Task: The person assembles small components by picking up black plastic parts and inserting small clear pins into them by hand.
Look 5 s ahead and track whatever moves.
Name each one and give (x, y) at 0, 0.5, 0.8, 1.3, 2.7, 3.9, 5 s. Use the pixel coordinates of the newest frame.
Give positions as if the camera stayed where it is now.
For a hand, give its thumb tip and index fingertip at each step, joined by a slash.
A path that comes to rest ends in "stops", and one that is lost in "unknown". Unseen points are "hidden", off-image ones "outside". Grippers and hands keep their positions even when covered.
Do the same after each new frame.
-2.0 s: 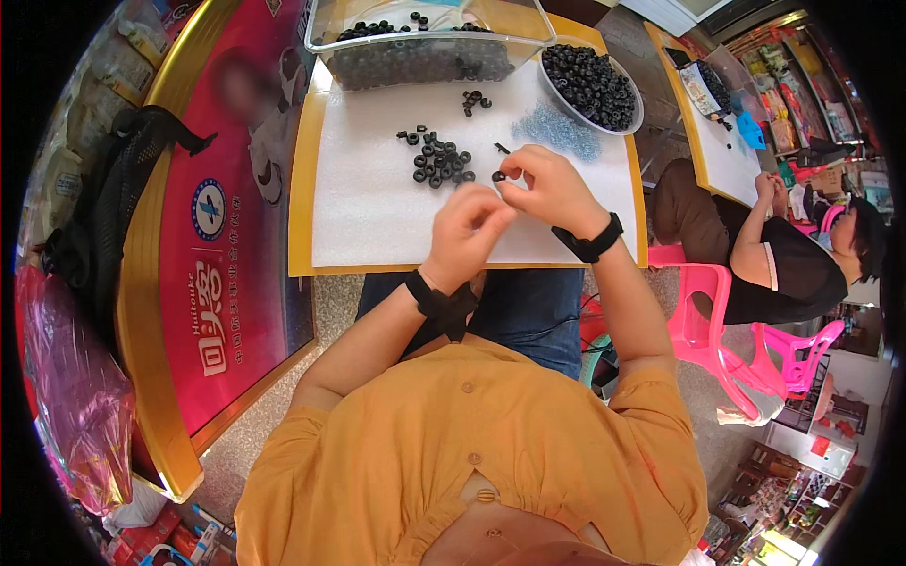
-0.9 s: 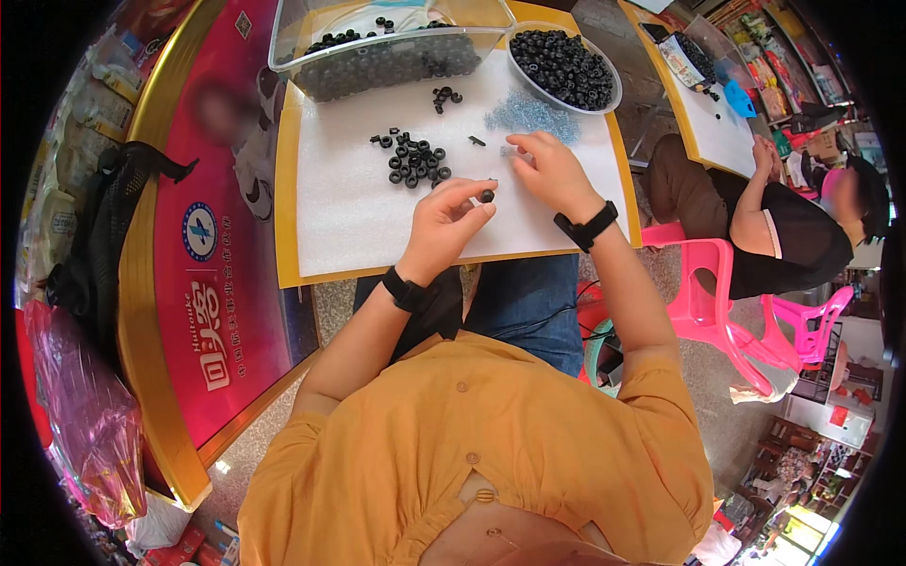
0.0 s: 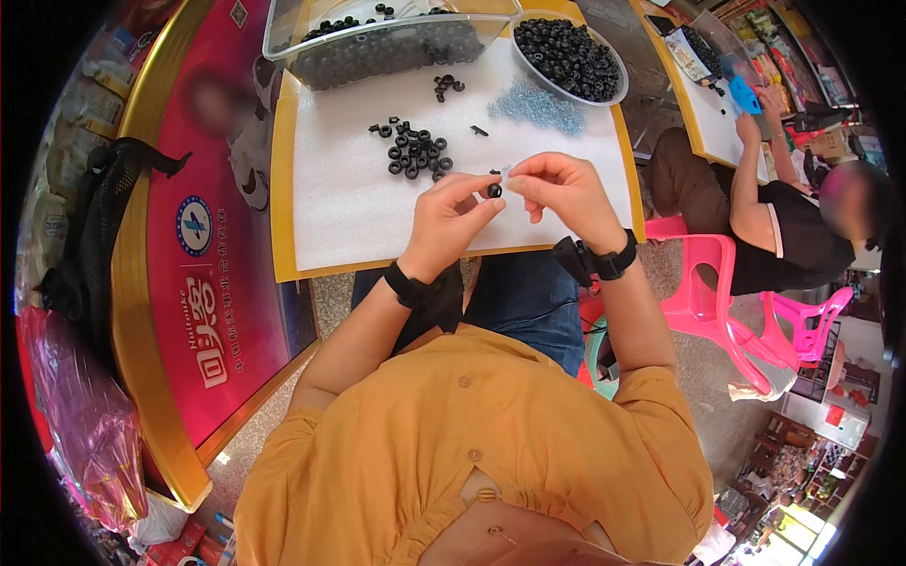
black plastic ring: (494, 190) (495, 191) (492, 191) (485, 178) (488, 187) (504, 207) (508, 218)
small black plastic plug: (494, 171) (494, 171) (494, 171) (494, 171) (517, 193) (511, 207) (514, 218)
left hand: (498, 205)/(499, 181) (502, 205)/(499, 184) (503, 203)/(501, 181) (489, 192)/(488, 172) (494, 203)/(491, 176) (507, 217)/(509, 194) (512, 231)/(514, 207)
right hand: (517, 181)/(513, 178) (507, 194)/(503, 192) (502, 190)/(499, 188) (505, 243)/(505, 237) (518, 203)/(516, 187) (521, 206)/(515, 201) (518, 210)/(506, 211)

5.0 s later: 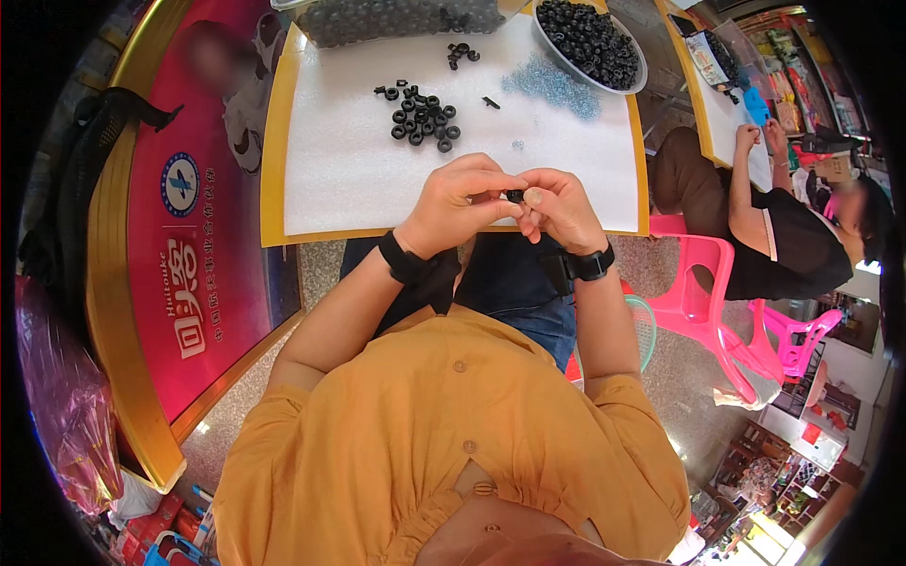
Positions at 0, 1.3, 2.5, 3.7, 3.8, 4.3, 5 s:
right hand: (524, 188)/(510, 188) (533, 178)/(511, 194) (530, 175)/(501, 185) (528, 179)/(511, 193) (531, 177)/(511, 194) (532, 182)/(505, 194) (542, 194)/(505, 193)

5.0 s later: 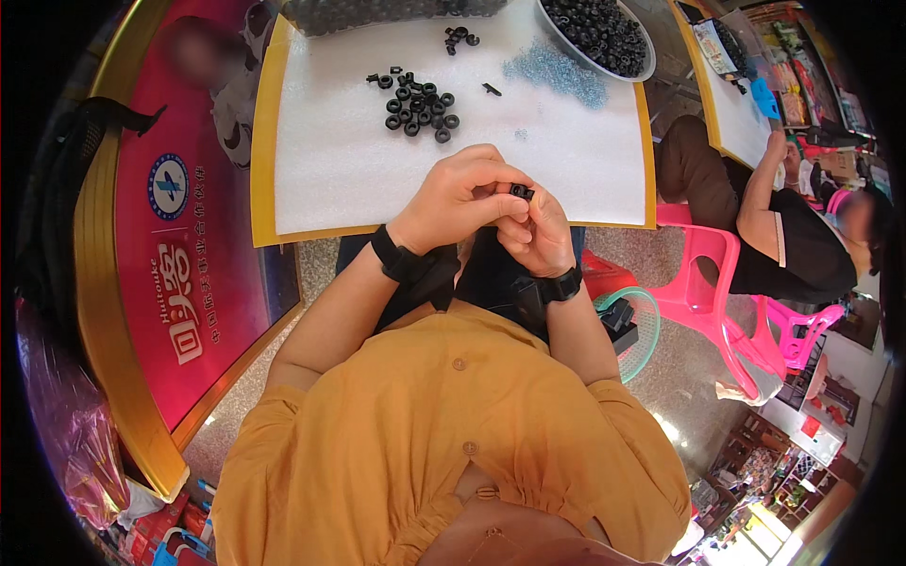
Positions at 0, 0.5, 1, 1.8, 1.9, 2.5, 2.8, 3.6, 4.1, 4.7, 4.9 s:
black plastic ring: (520, 191) (517, 197) (517, 194) (510, 175) (509, 175) (506, 175) (505, 173) (510, 181) (510, 183) (512, 191) (512, 192)
small black plastic plug: (528, 194) (526, 195) (524, 195) (519, 175) (521, 171) (522, 172) (528, 174) (522, 181) (521, 186) stops
left hand: (521, 205)/(530, 183) (520, 211)/(527, 188) (519, 208)/(528, 187) (509, 188)/(515, 164) (508, 187)/(514, 164) (503, 188)/(512, 161) (505, 190)/(510, 163) (508, 195)/(515, 169) (508, 197)/(515, 171) (512, 205)/(520, 181) (511, 205)/(521, 180)
right hand: (545, 187)/(507, 185) (540, 191)/(504, 190) (541, 188)/(504, 191) (527, 174)/(518, 163) (533, 170)/(524, 158) (531, 180)/(524, 162) (535, 180)/(530, 165) (527, 190)/(525, 176) (536, 183)/(524, 174) (532, 179)/(504, 187) (528, 178)/(501, 193)

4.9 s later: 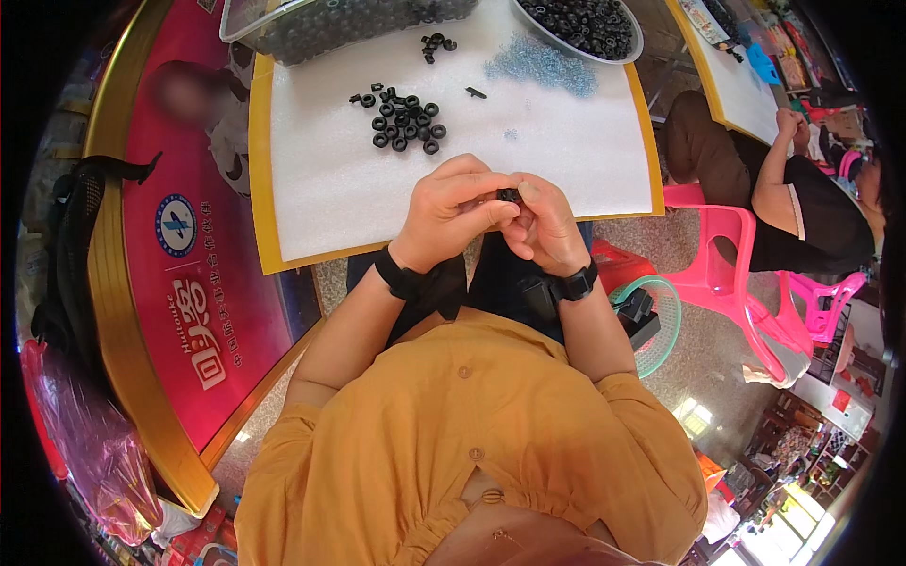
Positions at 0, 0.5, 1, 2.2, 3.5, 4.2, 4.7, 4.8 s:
black plastic ring: (432, 109) (432, 109) (432, 109) hidden (495, 159) (509, 175) (506, 172) (495, 161)
left hand: (508, 209)/(514, 182) (510, 206)/(514, 180) (515, 208)/(518, 176) (517, 193)/(522, 174) (498, 174)/(497, 148) (507, 193)/(512, 165) (504, 186)/(503, 159) (498, 179)/(496, 153)
right hand: (521, 179)/(497, 197) (526, 173)/(506, 193) (525, 174)/(505, 190) (446, 101)/(429, 90) (508, 153)/(495, 155) (524, 163)/(504, 176) (527, 158)/(505, 166) (528, 134)/(512, 140)

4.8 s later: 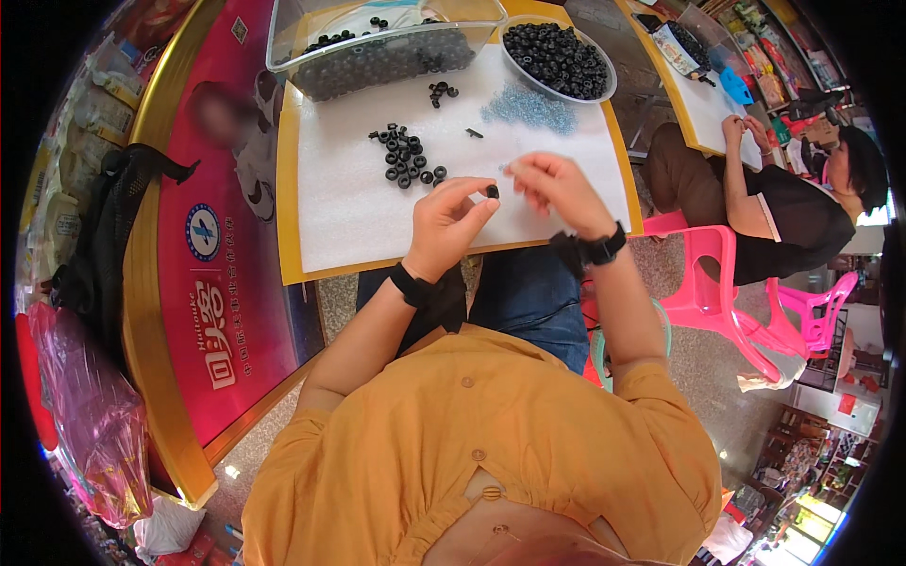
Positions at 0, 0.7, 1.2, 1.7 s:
right hand: (518, 167)/(505, 174) (507, 186)/(503, 180) (508, 193)/(500, 184) (514, 192)/(499, 182)

